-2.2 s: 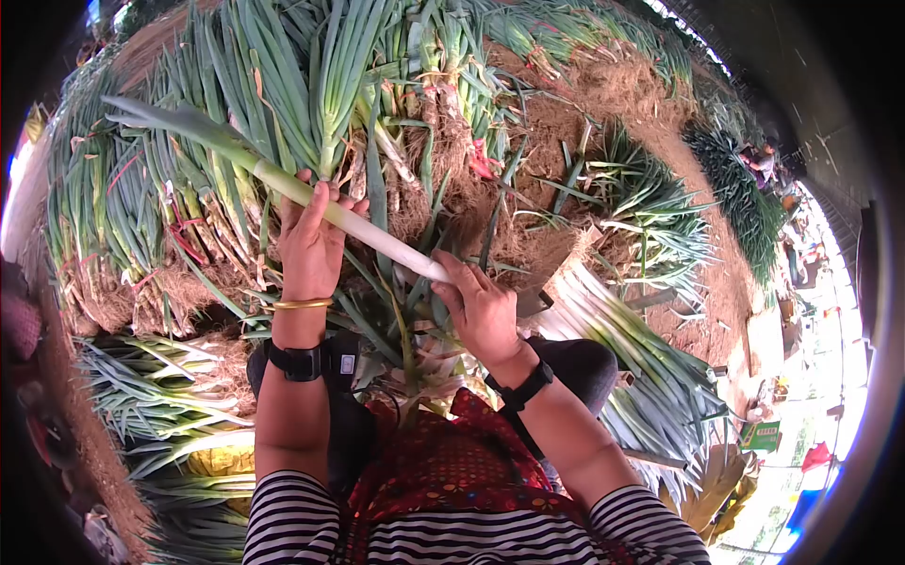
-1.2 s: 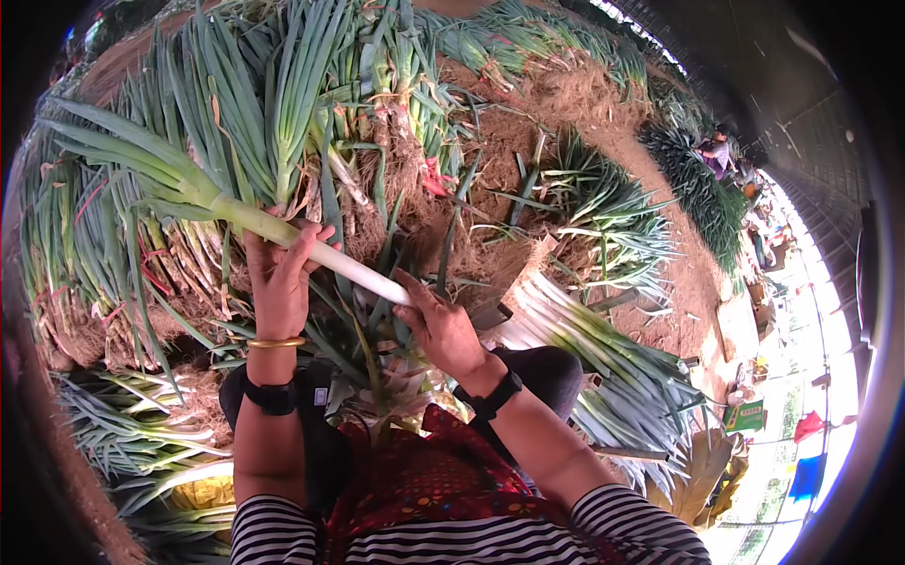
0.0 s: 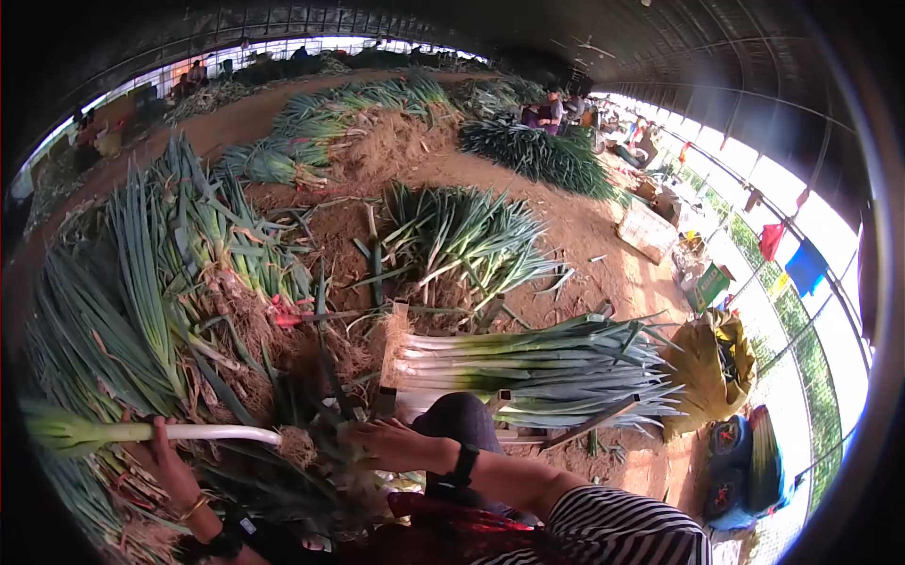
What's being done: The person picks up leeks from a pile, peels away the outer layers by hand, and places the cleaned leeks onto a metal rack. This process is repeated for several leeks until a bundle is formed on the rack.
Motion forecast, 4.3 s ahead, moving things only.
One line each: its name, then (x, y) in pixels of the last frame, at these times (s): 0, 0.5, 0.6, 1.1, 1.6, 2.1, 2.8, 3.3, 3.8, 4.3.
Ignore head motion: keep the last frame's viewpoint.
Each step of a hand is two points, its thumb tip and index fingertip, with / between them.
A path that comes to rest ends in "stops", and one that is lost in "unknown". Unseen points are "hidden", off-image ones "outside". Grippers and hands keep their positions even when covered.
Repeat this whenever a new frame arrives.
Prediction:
leek with long white stalk: (113, 432) (373, 250) (452, 259) (520, 379) (524, 331) (496, 372) (484, 389) (481, 381) (476, 391) (474, 393)
left hand: (159, 421)/(131, 406) (379, 305)/(376, 264) (450, 310)/(450, 281) (494, 392)/(502, 368) (471, 335)/(485, 321) (438, 374)/(450, 363) (432, 398)/(431, 390) (427, 381)/(430, 375) (426, 395)/(430, 394) (426, 390)/(424, 392)
right hand: (361, 468)/(342, 434) (665, 318)/(665, 295) (657, 326)/(659, 298) (556, 386)/(544, 361) (633, 327)/(624, 323) (540, 379)/(534, 359) (521, 394)/(515, 387) (516, 382)/(510, 373) (516, 392)/(510, 387) (512, 394)/(508, 388)

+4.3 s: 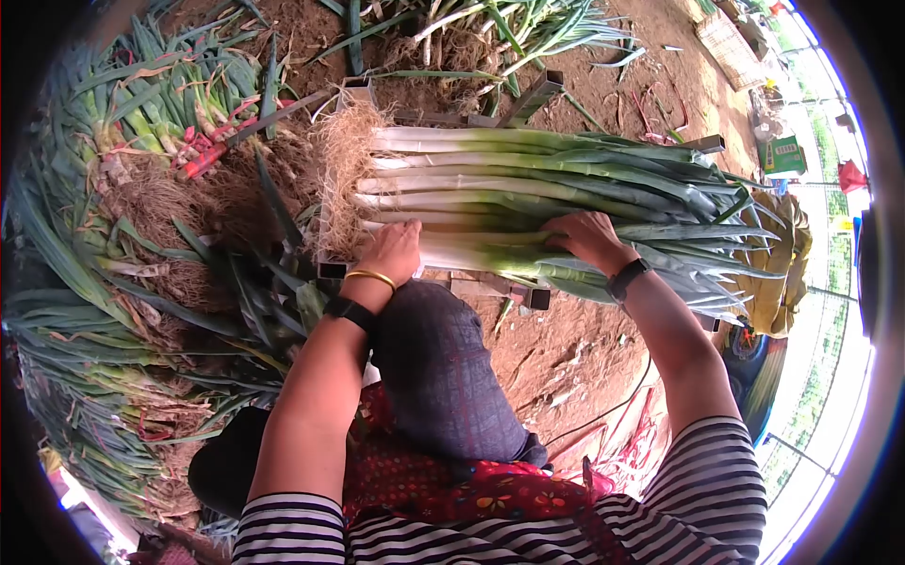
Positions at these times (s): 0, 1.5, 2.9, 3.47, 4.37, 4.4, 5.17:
left hand: (412, 235)/(411, 233) (429, 250)/(422, 237) (322, 447)/(322, 417) (294, 455)/(289, 427) (310, 531)/(317, 504) (310, 531)/(317, 504) outside
right hand: (553, 244)/(548, 231) (547, 241)/(545, 241) (549, 560)/(547, 551) unknown

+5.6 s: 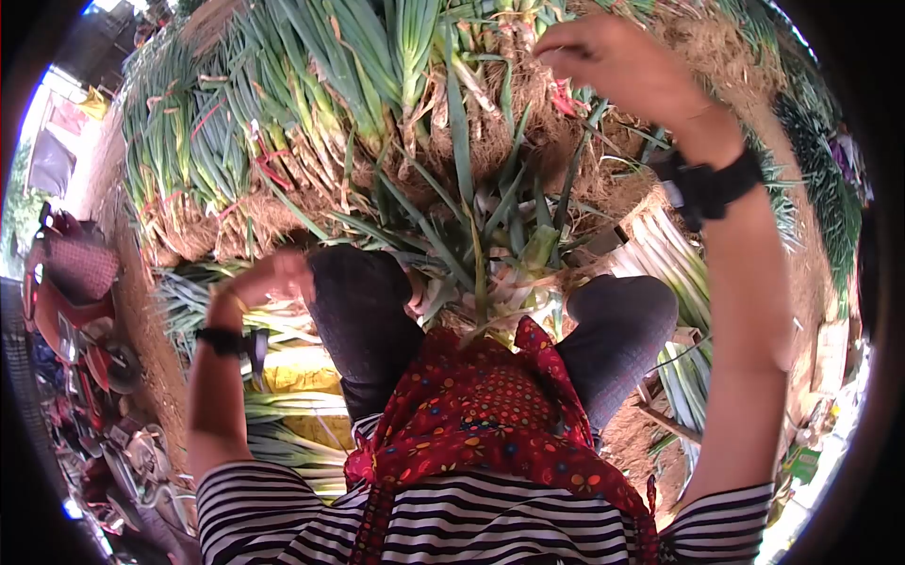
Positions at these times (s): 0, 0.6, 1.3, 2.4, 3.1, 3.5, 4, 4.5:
thick leek with speckled stalk: (461, 71) (461, 71) (429, 42) (562, 120) (533, 52) (426, 81) (400, 110) (408, 91)
left hand: (303, 283)/(309, 287) (383, 102)/(387, 103) (363, 80)/(372, 84) (504, 60)/(519, 69) (559, 73)/(560, 51) (456, 106)/(488, 91) (427, 94)/(438, 121) (475, 98)/(467, 113)
right hand: (554, 56)/(547, 43) (460, 127)/(461, 130) (442, 72)/(447, 78) (571, 338)/(605, 284) (600, 195)/(599, 169) (569, 171)/(542, 180) (522, 214)/(514, 232) (534, 206)/(515, 217)

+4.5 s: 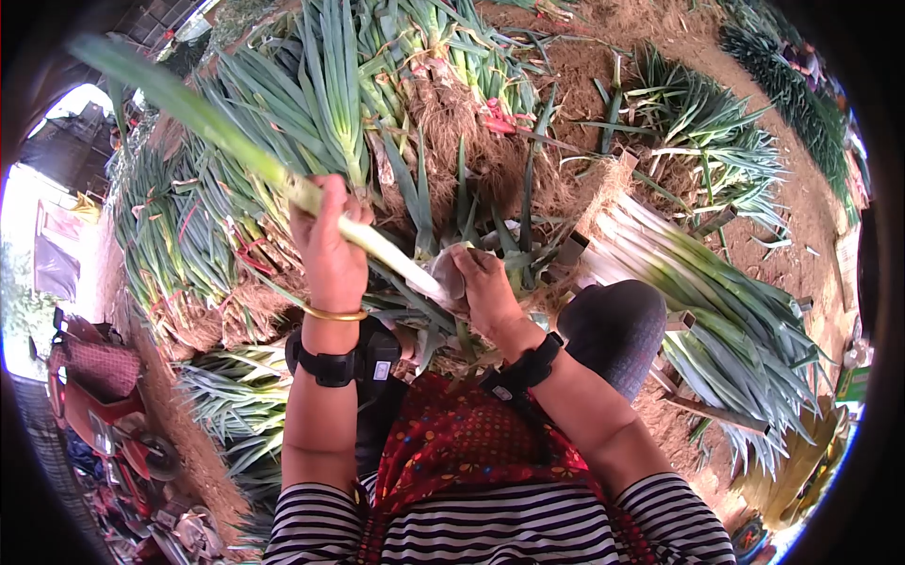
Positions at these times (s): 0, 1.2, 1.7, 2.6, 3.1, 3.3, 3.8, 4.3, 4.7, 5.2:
thick leek with speckled stalk: (294, 188) (284, 210) (262, 208) (237, 227) (272, 230) (260, 228) (362, 134) (728, 224) (698, 266) (681, 267)
left hand: (335, 181)/(338, 194) (313, 203)/(310, 209) (285, 188)/(291, 193) (237, 238)/(262, 240) (279, 241)/(290, 237) (266, 228)/(275, 220) (424, 127)/(405, 142) (704, 244)/(697, 219) (627, 255)/(645, 255) (613, 256)/(617, 252)
right hand: (456, 246)/(444, 260) (434, 308)/(424, 325) (429, 328)/(414, 335) (438, 351)/(407, 353) (437, 377)/(424, 372) (477, 358)/(472, 352) (672, 147)/(664, 90) (784, 282)/(784, 252) (729, 327)/(732, 308) (709, 320)/(713, 304)

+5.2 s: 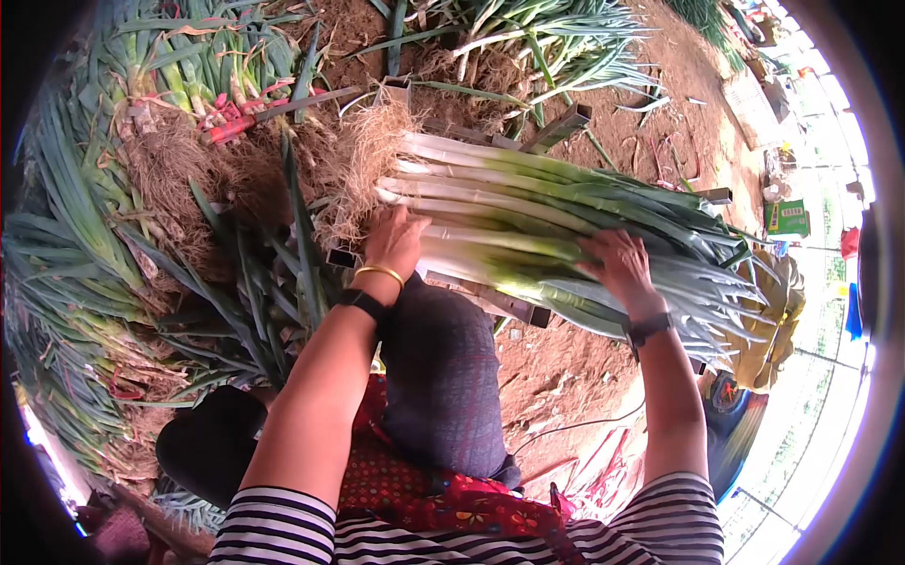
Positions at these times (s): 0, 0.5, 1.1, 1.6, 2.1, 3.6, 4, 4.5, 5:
clean peeled leek: hidden hidden hidden hidden hidden (210, 488) (172, 541) hidden (714, 456)
left hand: (418, 229)/(424, 219) (415, 238)/(421, 230) (423, 218)/(423, 217) (416, 214)/(416, 216) (427, 246)/(432, 220) (219, 464)/(228, 461) (177, 527)/(182, 525) outside (217, 481)/(196, 428)
right hand: (583, 265)/(585, 240) (579, 274)/(580, 255) (580, 259)/(583, 245) (572, 259)/(577, 247) (575, 258)/(582, 249) (166, 435)/(159, 385) (91, 466)/(80, 431) unknown

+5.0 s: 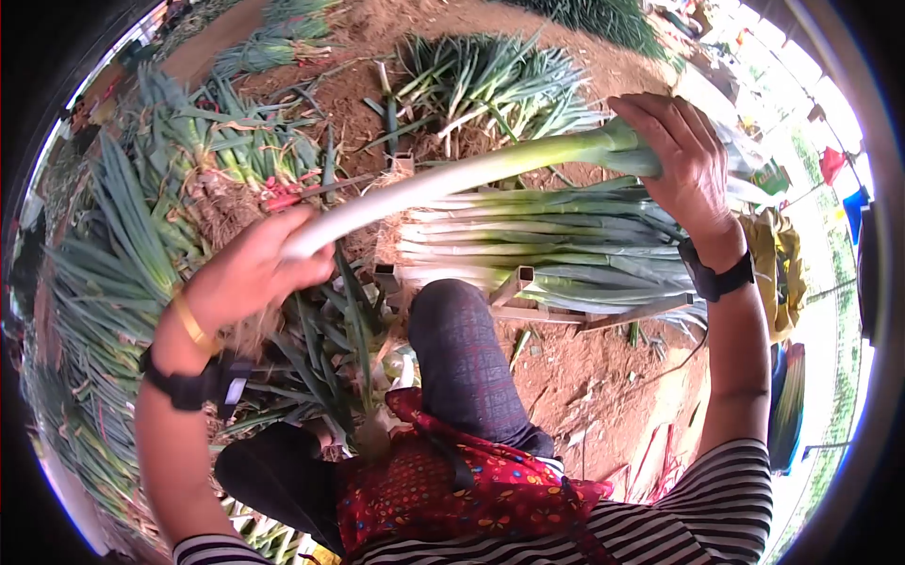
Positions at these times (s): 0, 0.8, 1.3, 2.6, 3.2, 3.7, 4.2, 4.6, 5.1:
clean peeled leek: (523, 157) (495, 247) (485, 242) hidden hidden hidden hidden hidden hidden
unpeeled leek with fanned leaves: (150, 261) (150, 261) (150, 261) (150, 261) (164, 295) (146, 320) (136, 365) stops
left hand: (333, 260)/(326, 242) (441, 267)/(426, 247) (442, 269)/(426, 248) (141, 392)/(144, 386) (127, 408)/(130, 398) (128, 405)/(130, 394) (133, 411)/(136, 400) (130, 414)/(132, 406) (128, 419)/(130, 409)
right hand: (639, 147)/(621, 106) (566, 236)/(549, 217) (539, 249)/(527, 229) (241, 255)/(236, 240) (200, 330)/(211, 318) (180, 320)/(185, 321) (182, 326)/(185, 325) (192, 381)/(209, 362) (177, 353)/(179, 345)

